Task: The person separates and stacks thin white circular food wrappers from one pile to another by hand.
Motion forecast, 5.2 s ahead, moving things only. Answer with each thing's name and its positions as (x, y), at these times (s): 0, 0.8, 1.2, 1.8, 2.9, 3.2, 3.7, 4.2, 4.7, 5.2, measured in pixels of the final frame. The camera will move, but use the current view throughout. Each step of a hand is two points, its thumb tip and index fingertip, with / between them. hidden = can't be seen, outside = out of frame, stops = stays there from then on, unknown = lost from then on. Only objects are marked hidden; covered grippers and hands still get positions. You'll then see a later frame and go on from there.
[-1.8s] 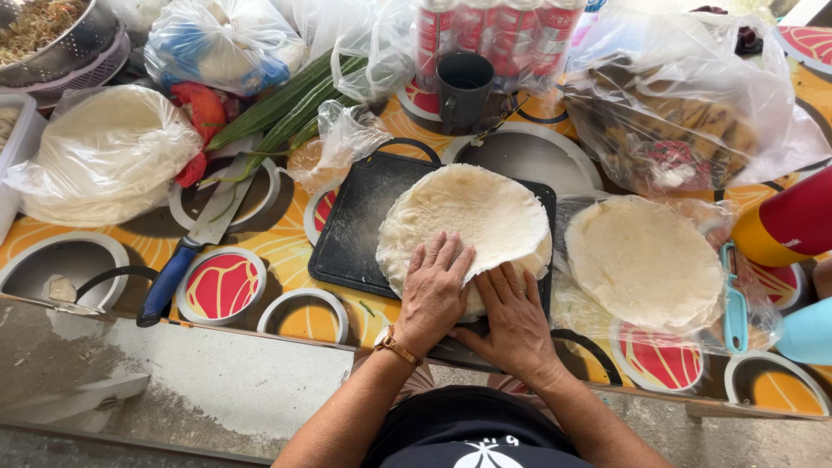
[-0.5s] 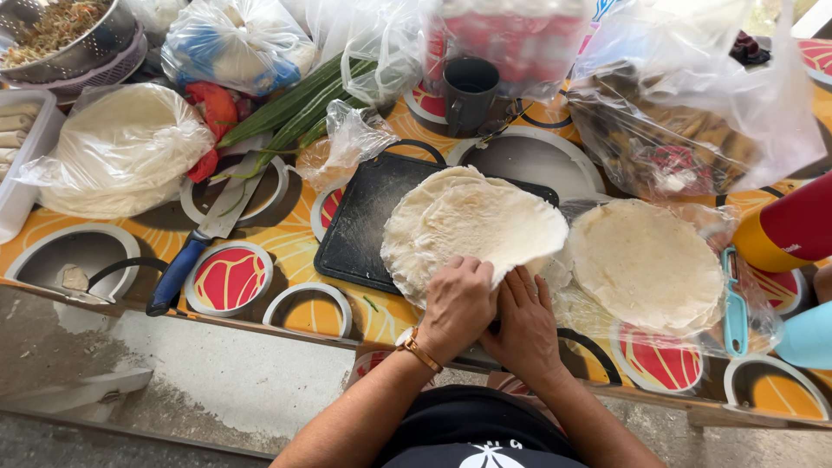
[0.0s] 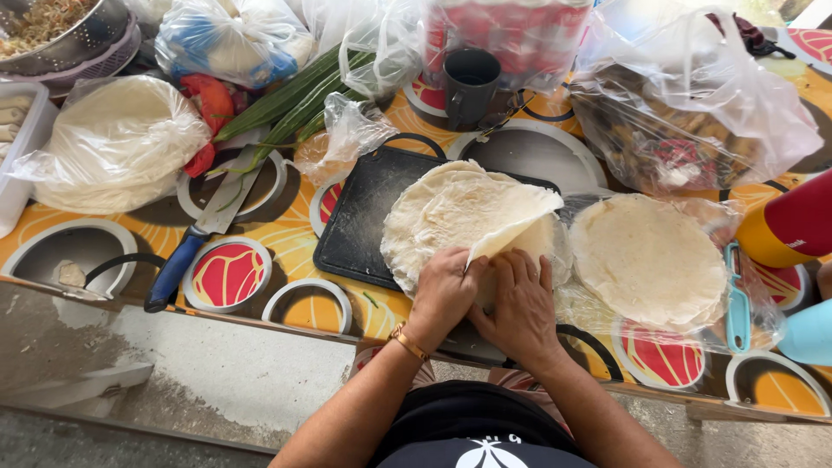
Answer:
thin white round wrapper: (468, 221) (362, 196) (353, 154) (523, 301) (638, 244) (639, 245) (646, 234) (636, 235) stops
thin white round wrapper: hidden hidden (461, 226) (395, 220) (395, 220) (395, 220) (399, 210) (419, 231) (423, 237) (413, 238)
left hand: (482, 258)/(484, 258) (304, 165)/(307, 164) (361, 194)/(360, 174) (475, 260)/(497, 227) (600, 193)/(601, 156) (466, 208)/(452, 174) (451, 288)/(433, 239) (466, 281)/(464, 263) (477, 299)/(464, 271) (457, 245)/(456, 247)
right hand: (470, 304)/(497, 260) (450, 303)/(483, 244) (498, 277)/(490, 263) (603, 262)/(596, 253) (688, 227)/(706, 206) (622, 233)/(633, 211) (578, 222)/(588, 205) (494, 231)/(479, 230) (503, 242)/(494, 245) (481, 252)/(473, 252)

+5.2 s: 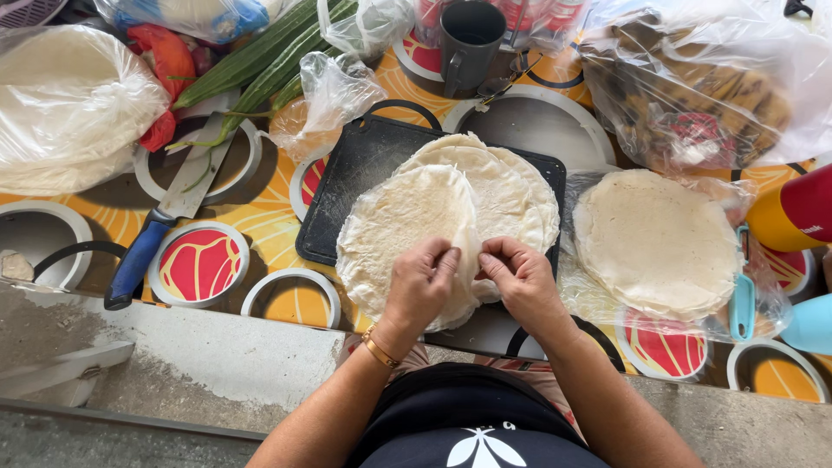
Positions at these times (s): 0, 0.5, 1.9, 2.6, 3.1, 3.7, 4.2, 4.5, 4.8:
thin white round wrapper: (408, 244) (414, 251) (418, 274) (401, 251) (428, 209) (401, 207) (367, 188) (339, 167) (262, 108)
thin stack of white round wrappers: hidden hidden hidden (487, 258) (478, 236) (461, 236) (442, 230) stops
left hand: (457, 252)/(455, 254) (454, 261)/(455, 264) (455, 269)/(439, 249) (370, 229)/(378, 230) (424, 202)/(416, 195) (380, 168)/(363, 183) (334, 148)/(321, 160) (291, 120)/(275, 138) (203, 49)/(198, 59)
right hand: (482, 258)/(473, 257) (476, 246)/(471, 250) (461, 243)/(461, 250) (515, 249)/(507, 247) (502, 237)/(504, 227) (422, 264)/(454, 207) stops

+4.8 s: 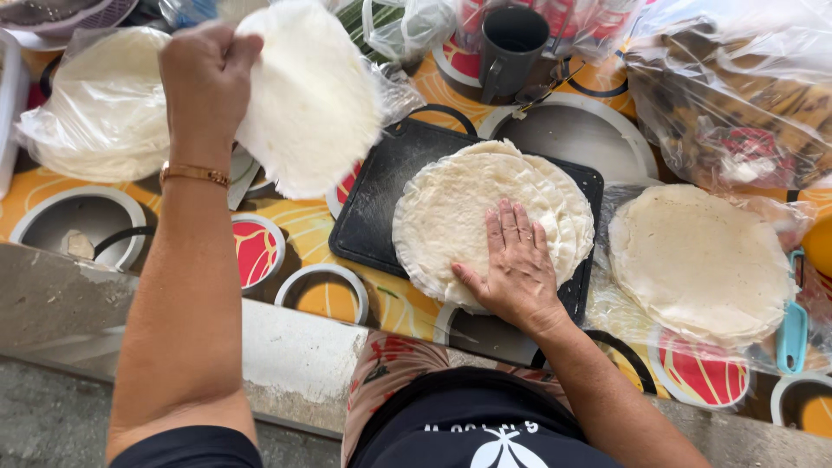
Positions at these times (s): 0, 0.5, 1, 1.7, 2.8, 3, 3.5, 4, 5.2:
thin white round wrapper: (307, 97) (475, 237) (475, 241) (476, 240) (471, 240) (475, 240) (474, 237) (474, 250) (490, 299)
left hand: (254, 37)/(249, 46) (509, 348)/(506, 310) (397, 308)/(396, 304) (470, 318)/(464, 300) (499, 291)/(492, 291) (502, 283)/(497, 280) (509, 274)/(489, 287) (473, 252)/(466, 263) (515, 282)/(503, 282)
right hand: (455, 262)/(493, 206) (568, 278)/(539, 268) (549, 291)/(543, 285) (521, 316)/(512, 320) (518, 303)/(512, 293) (526, 284)/(517, 289) (524, 288)/(511, 289) (529, 290)/(515, 289) (523, 274)/(535, 283)

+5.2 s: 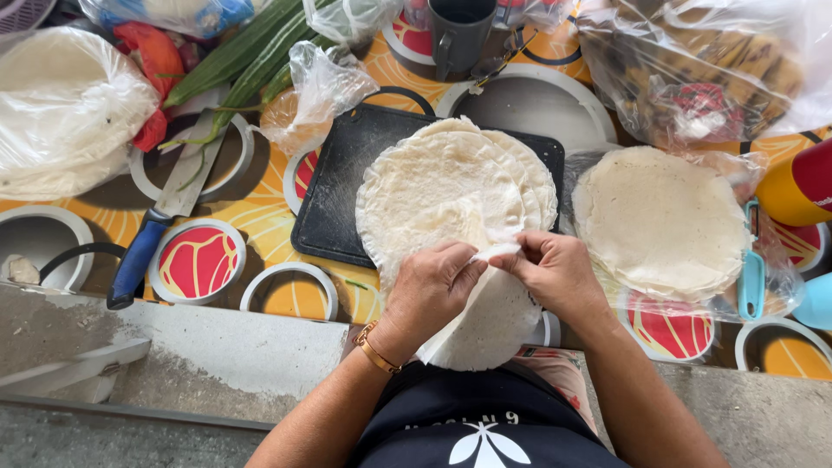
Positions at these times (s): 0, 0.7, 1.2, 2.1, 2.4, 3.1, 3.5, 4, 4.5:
thin white round wrapper: (462, 286) (439, 295) (458, 279) (454, 267) (459, 274) (457, 271) (455, 270) (455, 264) (458, 256)
left hand: (483, 266)/(472, 267) (480, 254)/(476, 261) (499, 221)/(471, 226) (480, 230)/(463, 244) (489, 247)/(472, 253) (484, 249)/(467, 249) (482, 248)/(466, 249) (472, 234)/(466, 239) (490, 221)/(472, 226)
right hand: (492, 257)/(507, 265) (515, 271)/(511, 275) (505, 210)/(496, 211) (513, 243)/(527, 230) (524, 237)/(523, 242) (519, 226)/(527, 221) (531, 223)/(532, 223) (520, 226)/(531, 223) (509, 212)/(511, 226)

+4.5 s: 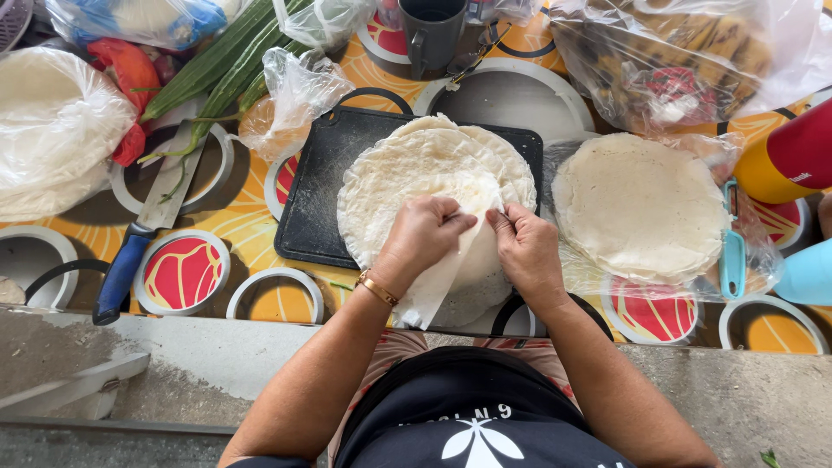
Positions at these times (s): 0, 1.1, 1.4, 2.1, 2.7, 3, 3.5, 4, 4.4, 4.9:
thin white round wrapper: (442, 257) (434, 271) (438, 268) (434, 268) (453, 261) (455, 262) (447, 273) (427, 263) (408, 220) (365, 209)
thin white round wrapper: hidden hidden hidden (477, 255) (498, 261) (494, 282) (514, 256) (549, 232) (596, 197) (664, 205)
left hand: (472, 220)/(455, 226) (467, 238)/(434, 257) (470, 229)/(441, 212) (421, 225)/(429, 231) (431, 238)/(431, 255) (459, 226)/(443, 247) (413, 222)/(419, 226) (358, 213)/(366, 230) (328, 201)/(331, 219) (310, 193)/(317, 208)
right hand: (490, 211)/(493, 225) (478, 203)/(474, 209) (467, 207)/(470, 208) (488, 199)/(489, 203) (493, 189)/(500, 197) (478, 201)/(483, 201) (538, 175)/(538, 188) (604, 149)/(601, 161) (699, 131)/(695, 147) (716, 115)/(712, 116)

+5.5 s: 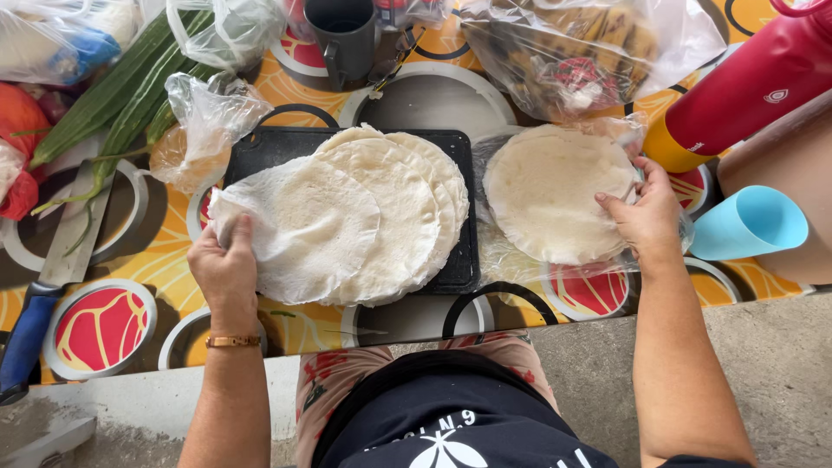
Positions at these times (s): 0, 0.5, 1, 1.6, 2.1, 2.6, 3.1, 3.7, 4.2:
thin white round wrapper: (296, 229) (498, 24) (568, 183) (566, 195) stops
thin stack of white round wrappers: (390, 224) (390, 224) (390, 224) (390, 224) (329, 218) (338, 210) (322, 212) (314, 216) (319, 222)
left hand: (243, 216)/(249, 222) (510, 73)/(533, 60) (592, 218)/(604, 206) (326, 182)/(296, 157) (281, 194)/(279, 197) (296, 235)/(282, 196) (321, 275)/(293, 227) (334, 278)/(302, 229) (334, 283)/(294, 247)
right hand: (599, 195)/(630, 161) (612, 182)/(645, 149) (657, 181)/(646, 171) (468, 200)/(477, 187) (419, 188)/(425, 186) (436, 172)/(439, 153) (401, 197)/(410, 170) (342, 269)/(341, 261) (365, 236)/(368, 233)

